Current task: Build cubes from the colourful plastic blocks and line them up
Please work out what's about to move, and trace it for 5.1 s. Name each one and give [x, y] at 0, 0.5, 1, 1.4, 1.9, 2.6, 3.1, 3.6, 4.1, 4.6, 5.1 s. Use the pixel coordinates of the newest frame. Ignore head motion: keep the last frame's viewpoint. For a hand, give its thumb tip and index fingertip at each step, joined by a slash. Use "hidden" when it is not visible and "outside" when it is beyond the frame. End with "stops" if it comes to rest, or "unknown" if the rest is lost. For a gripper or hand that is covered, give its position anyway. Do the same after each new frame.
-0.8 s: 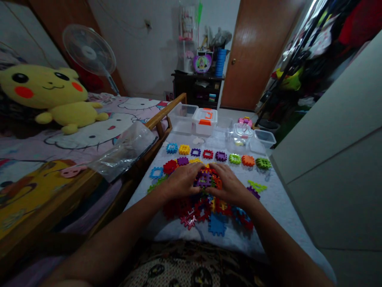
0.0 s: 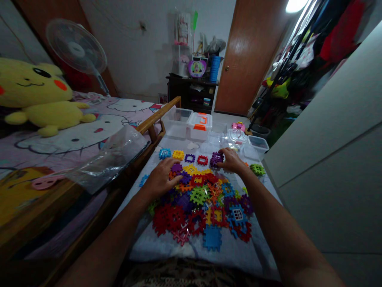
dark indigo square tile: hidden hidden hidden [184, 178] [167, 171] [168, 183] [167, 183] [172, 171] [182, 157] [193, 155] [193, 156]
left hand: [182, 176]/[182, 164] [171, 174]/[171, 168] [180, 185]/[185, 174] [179, 184]/[191, 175] [165, 178]/[176, 167] [160, 191]/[176, 182] [161, 190]/[173, 181] [169, 181]/[178, 170] [181, 165]/[188, 154] [187, 161]/[194, 153] [186, 162]/[195, 154]
right hand: [219, 164]/[219, 154] [217, 166]/[217, 156] [231, 171]/[230, 162] [244, 180]/[243, 177] [244, 183]/[243, 180] stops

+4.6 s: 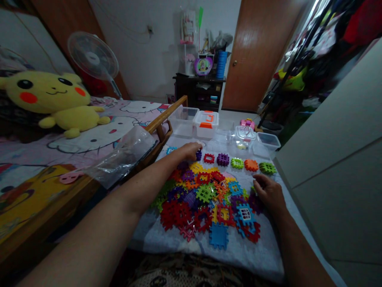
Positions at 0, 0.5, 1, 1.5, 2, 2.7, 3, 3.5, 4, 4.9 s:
red square tile: [168, 172] [168, 172] [168, 172] [168, 172] [168, 169] [188, 177] [190, 178] stops
left hand: [193, 159]/[201, 152] [193, 160]/[201, 152] [194, 158]/[202, 148] [166, 168]/[170, 163] [169, 172]/[171, 163] [190, 180]/[191, 176] [177, 180]/[179, 169] [173, 179]/[177, 174] [183, 164]/[190, 162] [189, 183]/[196, 170]

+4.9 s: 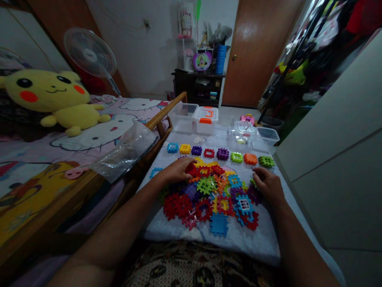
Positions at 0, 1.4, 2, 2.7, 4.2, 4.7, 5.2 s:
red square tile: [192, 170] [192, 169] [206, 150] [211, 152] stops
red square tile: hidden hidden hidden hidden [202, 159] [188, 171] [203, 170]
left hand: [190, 176]/[196, 164] [191, 176]/[198, 161] [205, 157]/[210, 145] [208, 158]/[215, 147] [206, 156]/[209, 157] [181, 169]/[191, 168] [199, 174]/[206, 171]

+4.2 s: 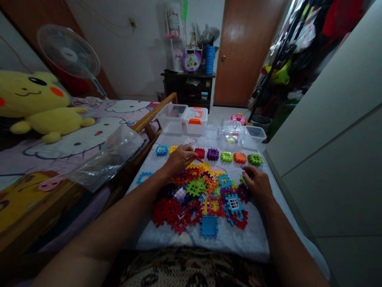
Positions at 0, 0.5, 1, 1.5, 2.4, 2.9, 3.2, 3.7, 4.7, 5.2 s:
red square tile: [191, 160] [177, 174] [193, 172] [178, 173] [180, 173] [179, 173] [180, 172] [181, 170] [201, 151] [199, 151]
left hand: [195, 158]/[198, 158] [170, 172]/[180, 171] [189, 176]/[196, 172] [175, 166]/[184, 166] [180, 180]/[184, 169] [179, 181]/[184, 164] [179, 181]/[185, 164] [182, 177]/[187, 157] [199, 157]/[205, 143] [196, 157]/[199, 140]

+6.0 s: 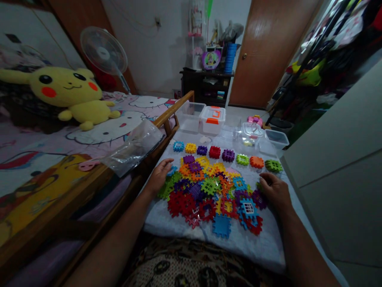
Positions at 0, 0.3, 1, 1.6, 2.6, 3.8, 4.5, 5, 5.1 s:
light blue square frame tile: [172, 171] [172, 171] [165, 168] [170, 168] [170, 168] [220, 181] [229, 184] [205, 159] [188, 146]
light blue square frame tile: [239, 183] [239, 183] [239, 183] [239, 183] [238, 175] [223, 181] [225, 185] [203, 159] [187, 148]
left hand: [171, 163]/[174, 161] [169, 166]/[171, 162] [170, 167]/[172, 164] [171, 167]/[169, 162] [175, 172]/[172, 163] [223, 187]/[222, 172] [224, 193]/[228, 173] [201, 165]/[205, 149] [188, 154]/[190, 141]
right hand: [260, 179]/[259, 177] [261, 179]/[259, 177] [260, 179]/[258, 177] [252, 180]/[250, 177] [244, 177]/[243, 175] [227, 189]/[226, 178] [252, 176]/[249, 173] stops

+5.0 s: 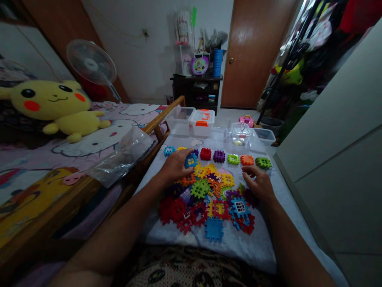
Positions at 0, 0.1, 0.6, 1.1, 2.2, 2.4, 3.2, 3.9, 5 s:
light blue square frame tile: [191, 161] [176, 150] [171, 149] [172, 150] [170, 148] [171, 149] [171, 149] stops
light blue square frame tile: [192, 162] [176, 152] [172, 150] [173, 152] [171, 150] [171, 150] stops
blue tile with white window: [239, 206] [239, 206] [239, 206] [239, 206] [239, 206] [239, 206] [239, 206] [241, 208] [229, 186]
left hand: [191, 168]/[194, 151] [178, 158]/[180, 144] [168, 154]/[173, 145] [171, 159]/[174, 146] [167, 153]/[171, 145] [168, 155]/[173, 145] [168, 157]/[175, 148] [240, 227]/[244, 205] [228, 183]/[233, 176]

